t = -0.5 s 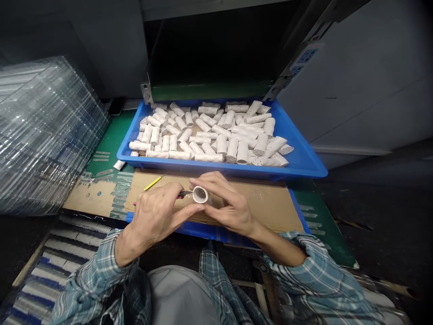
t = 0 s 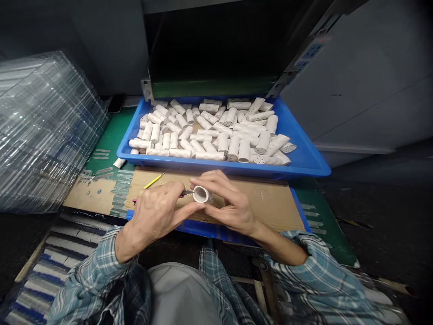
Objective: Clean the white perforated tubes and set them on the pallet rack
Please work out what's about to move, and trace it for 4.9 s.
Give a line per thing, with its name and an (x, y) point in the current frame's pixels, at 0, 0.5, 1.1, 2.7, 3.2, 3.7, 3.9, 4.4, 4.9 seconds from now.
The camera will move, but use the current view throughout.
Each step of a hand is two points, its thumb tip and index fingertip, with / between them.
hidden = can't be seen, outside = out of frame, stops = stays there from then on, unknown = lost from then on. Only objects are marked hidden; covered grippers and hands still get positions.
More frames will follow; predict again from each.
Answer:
white perforated tube: (201, 194) (201, 194) (203, 186) (57, 294) hidden hidden hidden hidden hidden
pink utility knife: (183, 193) (182, 202) (178, 214) hidden hidden (61, 240) (102, 220) (173, 184) (179, 191)
left hand: (202, 204)/(180, 198) (200, 204)/(184, 206) (199, 212)/(192, 184) (50, 282)/(45, 282) (40, 253)/(34, 255) (70, 230)/(74, 228) (137, 206)/(127, 216) (186, 187)/(195, 185) (190, 192)/(192, 191)
right hand: (197, 200)/(190, 178) (196, 200)/(189, 180) (209, 176)/(199, 167) unknown

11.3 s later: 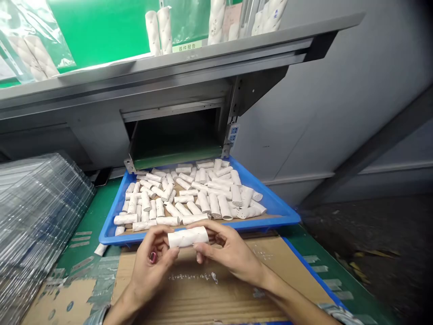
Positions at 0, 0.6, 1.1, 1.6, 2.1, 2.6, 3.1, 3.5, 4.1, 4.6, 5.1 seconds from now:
white perforated tube: (187, 237) (185, 241) (183, 241) (182, 245) (182, 243) (182, 244) (183, 244) (181, 255) (186, 255) (183, 262) (185, 261)
pink utility knife: (153, 257) (155, 264) (155, 260) (155, 259) (155, 261) (156, 261) (156, 261) (162, 270) (167, 254) (169, 260) (172, 264)
left hand: (177, 245)/(172, 233) (176, 251)/(177, 234) (177, 250)/(177, 233) (177, 252)/(179, 236) (177, 252)/(177, 235) (178, 254)/(178, 237) (178, 255)/(178, 236) (183, 262)/(179, 245) (176, 264)/(174, 258) (185, 273)/(174, 265) (184, 269)/(177, 268)
right hand: (192, 247)/(187, 233) (193, 250)/(186, 226) (189, 248)/(183, 231) (189, 252)/(182, 236) (193, 246)/(181, 231) (191, 243)/(180, 233) (194, 248)/(184, 234) (188, 261)/(179, 242) (192, 262)/(176, 247) (191, 264)/(170, 248) (192, 263)/(172, 249)

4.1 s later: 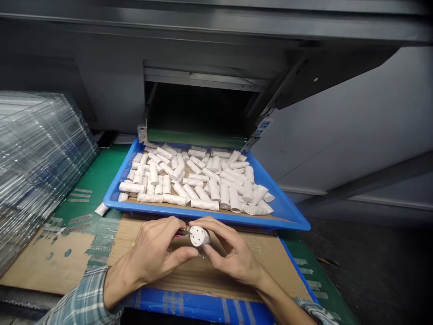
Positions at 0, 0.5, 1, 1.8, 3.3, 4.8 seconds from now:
pink utility knife: (181, 232) (182, 237) (184, 241) (181, 232) (184, 239) hidden
left hand: (195, 245)/(186, 236) (203, 255)/(184, 242) (201, 251)/(186, 245) (196, 242)/(182, 236) (193, 243)/(186, 242) (185, 233)/(196, 222)
right hand: (202, 243)/(190, 227) (208, 247)/(184, 226) (209, 247)/(186, 228) (201, 235)/(194, 225) (204, 233)/(202, 227) (203, 233)/(198, 219)

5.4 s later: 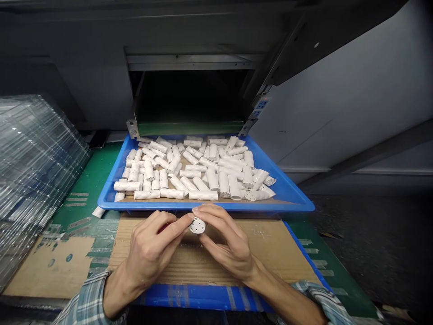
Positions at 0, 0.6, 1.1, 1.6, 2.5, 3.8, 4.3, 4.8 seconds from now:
white perforated tube: (197, 226) (198, 225) (196, 225) (197, 224) (196, 224) (195, 219) (203, 226) (200, 235)
pink utility knife: hidden hidden hidden hidden hidden (172, 231) (190, 271) (177, 255)
left hand: (180, 227)/(192, 215) (181, 227)/(193, 215) (182, 228)/(191, 218) (181, 228)/(192, 217) (180, 227)/(190, 216) (182, 227)/(188, 224) (193, 254)/(212, 235) (192, 246)/(197, 226)
right hand: (202, 224)/(193, 214) (202, 225)/(193, 214) (203, 224)/(193, 214) (204, 222)/(193, 215) (203, 224)/(191, 215) (206, 219)/(191, 214) (206, 226)/(199, 213) (197, 236)/(192, 216)

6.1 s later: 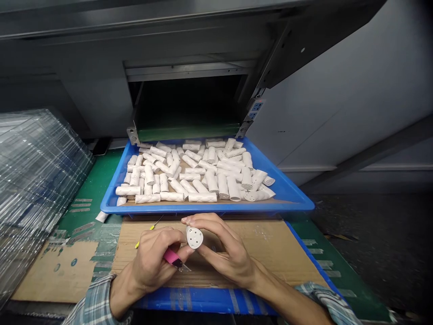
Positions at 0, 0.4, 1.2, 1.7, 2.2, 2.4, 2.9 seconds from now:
white perforated tube: (194, 237) (194, 238) (195, 244) (194, 226) (208, 230) (207, 234) (205, 230)
pink utility knife: (173, 258) (173, 259) (171, 264) (168, 256) (175, 234) (173, 234) (185, 227)
left hand: (189, 244)/(186, 243) (191, 245)/(187, 243) (194, 252)/(188, 248) (185, 244)/(177, 229) (175, 231)/(179, 233) (187, 235)/(183, 234) (210, 239)/(184, 233)
right hand: (194, 243)/(190, 226) (194, 244)/(189, 225) (195, 251)/(189, 230) (200, 239)/(191, 206) (201, 236)/(198, 216) (202, 236)/(198, 219) (202, 229)/(197, 214)

